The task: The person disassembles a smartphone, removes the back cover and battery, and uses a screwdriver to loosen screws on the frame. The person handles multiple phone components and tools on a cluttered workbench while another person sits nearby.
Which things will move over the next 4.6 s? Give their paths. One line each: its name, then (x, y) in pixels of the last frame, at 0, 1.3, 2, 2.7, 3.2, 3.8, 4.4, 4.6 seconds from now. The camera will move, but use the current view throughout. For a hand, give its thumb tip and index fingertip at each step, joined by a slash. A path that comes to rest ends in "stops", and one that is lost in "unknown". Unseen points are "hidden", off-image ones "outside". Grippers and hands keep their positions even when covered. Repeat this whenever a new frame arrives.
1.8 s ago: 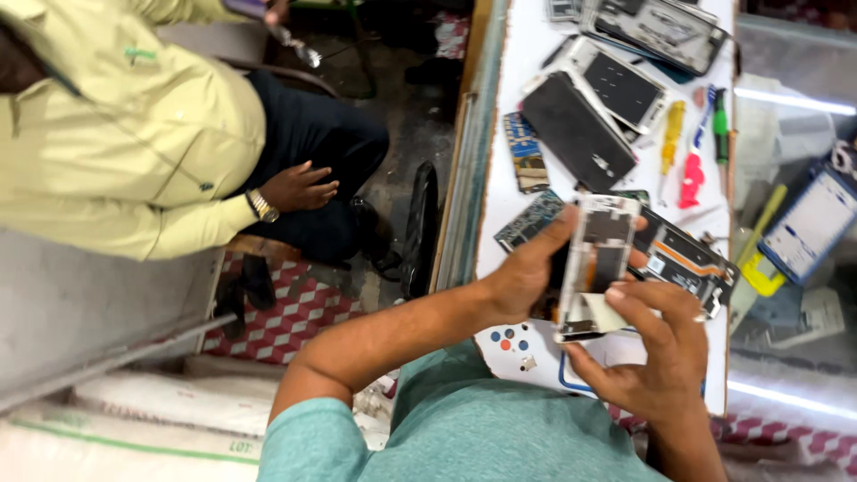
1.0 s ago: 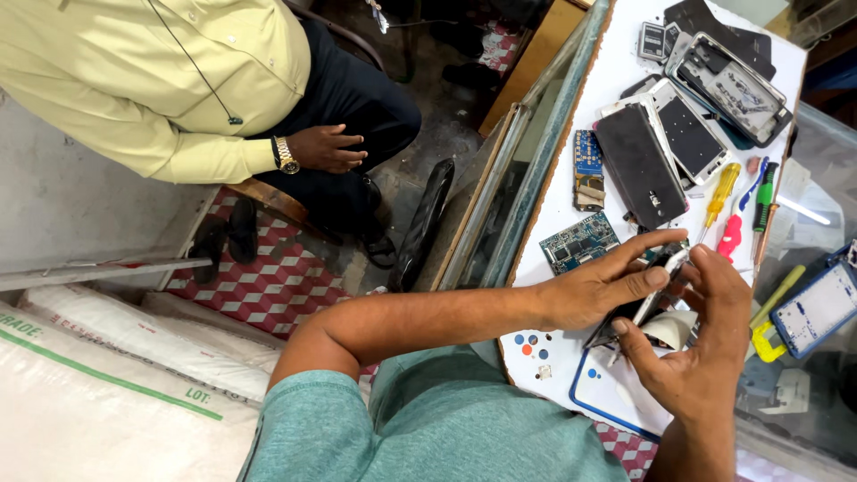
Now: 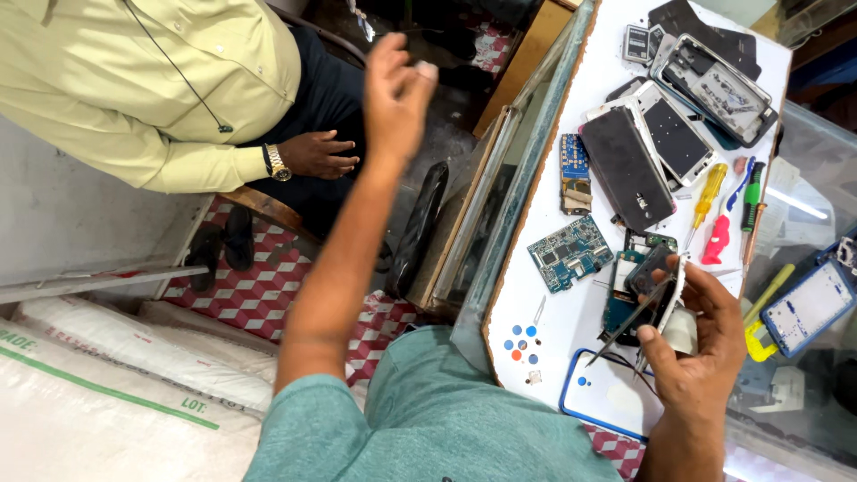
phone display panel with silver back: (629, 321) (630, 315) (626, 309) (635, 297) (633, 301) stops
left hand: (430, 70)/(396, 34) outside (375, 4)/outside (377, 3)/outside (364, 8)/outside (349, 2)/outside (341, 3)/outside (341, 3)/outside
right hand: (643, 326)/(693, 270) (640, 319)/(685, 260) (638, 314)/(680, 258) (637, 316)/(685, 261) stops

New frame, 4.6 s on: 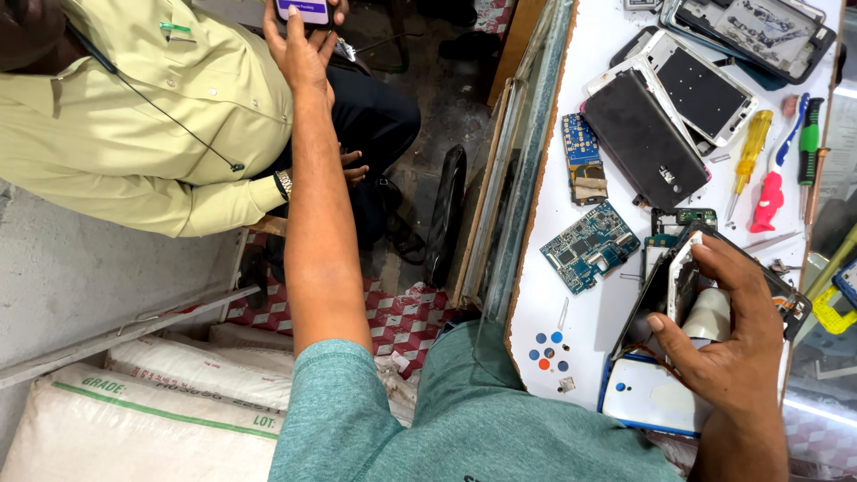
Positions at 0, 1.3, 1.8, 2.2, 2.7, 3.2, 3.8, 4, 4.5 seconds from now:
smartphone with purple screen: (303, 7) (308, 15) (303, 17) (300, 20) (309, 24) (324, 27) (331, 29) stops
left hand: (289, 14)/outside (266, 33)/(283, 7) (274, 32)/(281, 14) (281, 33)/(276, 14) (339, 48)/(283, 19) (353, 58)/(297, 23) (361, 59)/(308, 25) stops

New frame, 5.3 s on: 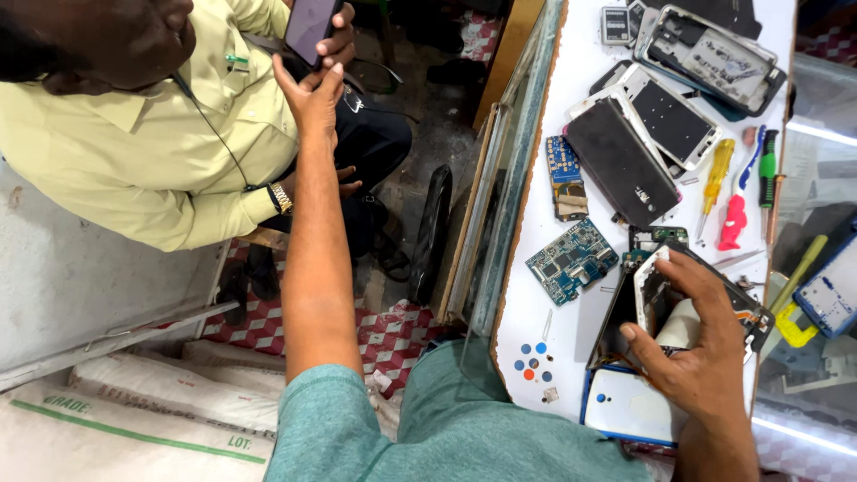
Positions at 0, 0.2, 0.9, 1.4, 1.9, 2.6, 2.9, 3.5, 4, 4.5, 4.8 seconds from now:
white phone mid-frame: (662, 303) (664, 299) (659, 301) (654, 299) (650, 302) (636, 306) (634, 306) (632, 309) (627, 309) (619, 315) (615, 308)
phone display panel with silver back: (617, 316) (619, 313) (612, 317) (607, 314) (602, 319) (586, 323) (584, 324) (585, 326) (580, 327) (574, 333) (570, 326)
smartphone with purple screen: (311, 27) (295, 15) hidden hidden hidden hidden hidden hidden hidden hidden hidden
left hand: (338, 70)/(280, 56) (339, 99)/(297, 95) (399, 151)/(385, 132) (384, 130)/(366, 106) (346, 163)/(321, 127) (413, 174)/(393, 141) (406, 174)/(374, 140) (293, 110)/(235, 92) (293, 106)/(235, 90) (290, 102)/(227, 83) (268, 102)/(185, 78)
right hand: (631, 325)/(667, 262) (628, 324)/(666, 261) (622, 326)/(660, 261) (620, 327)/(658, 262) (614, 327)/(654, 261) (599, 330)/(636, 266) (598, 329)/(636, 265) (598, 333)/(632, 270) (595, 332)/(631, 270) (588, 334)/(622, 272) (584, 335)/(618, 273)

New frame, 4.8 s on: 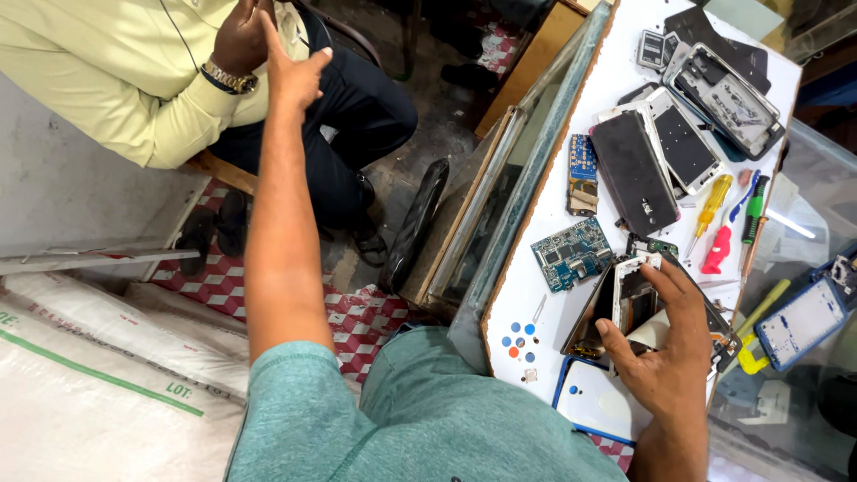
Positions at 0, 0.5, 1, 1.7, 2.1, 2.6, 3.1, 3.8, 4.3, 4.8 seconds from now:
left hand: (327, 53)/(253, 9) (307, 59)/(243, 12) (489, 185)/(488, 151) (590, 240)/(602, 201) (585, 237)/(598, 191) stops

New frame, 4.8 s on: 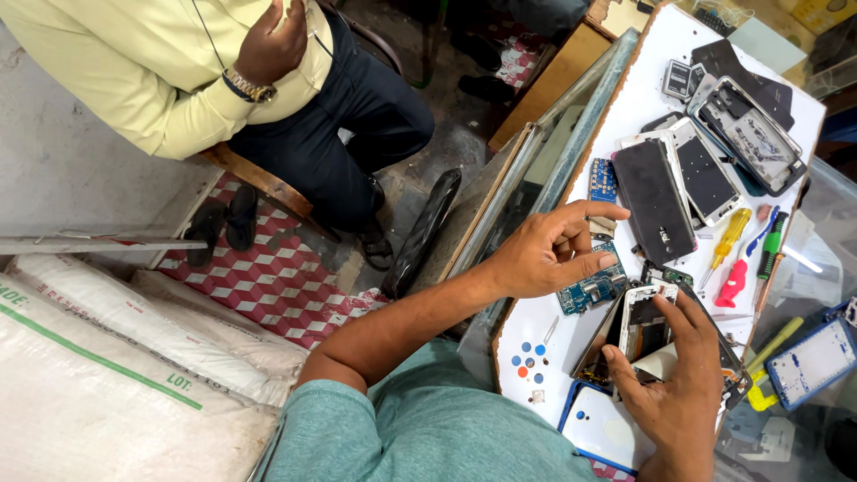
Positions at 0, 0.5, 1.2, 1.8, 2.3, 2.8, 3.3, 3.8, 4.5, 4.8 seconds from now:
white phone mid-frame: (648, 333) (651, 336) (652, 337) (655, 335) (668, 334) (685, 322) (705, 328) (786, 365) (689, 365) (680, 282)
phone display panel with silver back: (601, 341) (605, 343) (604, 345) (606, 342) (623, 339) (650, 331) (659, 342) (678, 343) stops
left hand: (608, 265)/(623, 213) (609, 265)/(623, 211) (608, 264)/(621, 210) (608, 263)/(621, 209) (612, 260)/(628, 210) (629, 306)/(681, 249) (630, 304)/(687, 273) (614, 288)/(666, 272) (691, 331)/(688, 308) (657, 241)/(662, 235)
right hand: (608, 349)/(663, 298) (609, 350)/(667, 301) (612, 348)/(672, 302) (614, 348)/(674, 305) (617, 347)/(692, 301) (640, 346)/(721, 298) (660, 335)/(742, 302) (756, 380)/(819, 328) (760, 371)/(693, 308) (751, 416)/(743, 342)

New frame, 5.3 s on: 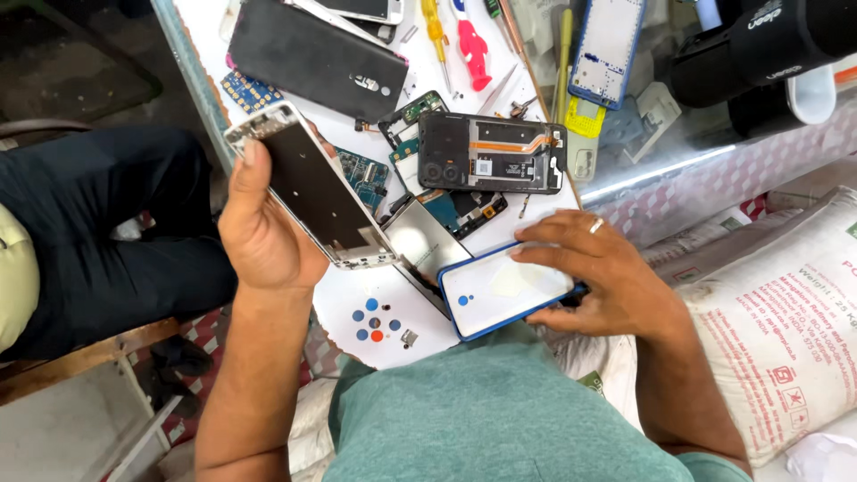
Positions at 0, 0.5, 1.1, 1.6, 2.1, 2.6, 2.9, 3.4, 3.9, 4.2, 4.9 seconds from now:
white phone mid-frame: (313, 187) (297, 171) (351, 200) (340, 186) (282, 161) (278, 169) (269, 191) (285, 237) (290, 225) (289, 228) (224, 242)
phone display panel with silver back: (426, 244) (426, 244) (426, 244) (426, 244) (431, 247) (488, 207) (484, 221) stops
white phone cover with blue rim: (512, 285) (502, 144) (414, 52) (369, 58) (373, 46) stops
black phone body with orange ribbon cable: (491, 154) (491, 149) hidden hidden (385, 51) stops
black phone chassis with green circuit board: (434, 174) (434, 174) (434, 174) (434, 174) (442, 148) (460, 142) (452, 140) stops
thin copper-coloured screwdriver: (514, 32) (514, 32) (514, 32) (514, 32) (514, 32) (514, 32) (514, 32) (514, 32) (514, 32) (508, 46) (357, 195)
left hand: (247, 142)/(290, 135) (213, 135)/(277, 110) (326, 171)/(376, 151) (310, 153)/(359, 140) (170, 147)/(253, 103) (161, 162)/(241, 117) (140, 199)/(227, 126) (159, 232)/(250, 167) (161, 224)/(254, 142) (152, 226)/(252, 142) (86, 267)/(153, 171)
right hand: (545, 310)/(530, 241) (523, 200)/(520, 124) (444, 106)/(471, 49) (421, 100)/(463, 73) (454, 294)/(431, 216) (509, 241)/(477, 205) (505, 236)/(488, 210) (505, 253)/(499, 227) (513, 33)/(526, 6) (515, 50)/(521, 31) (404, 214)/(357, 163)

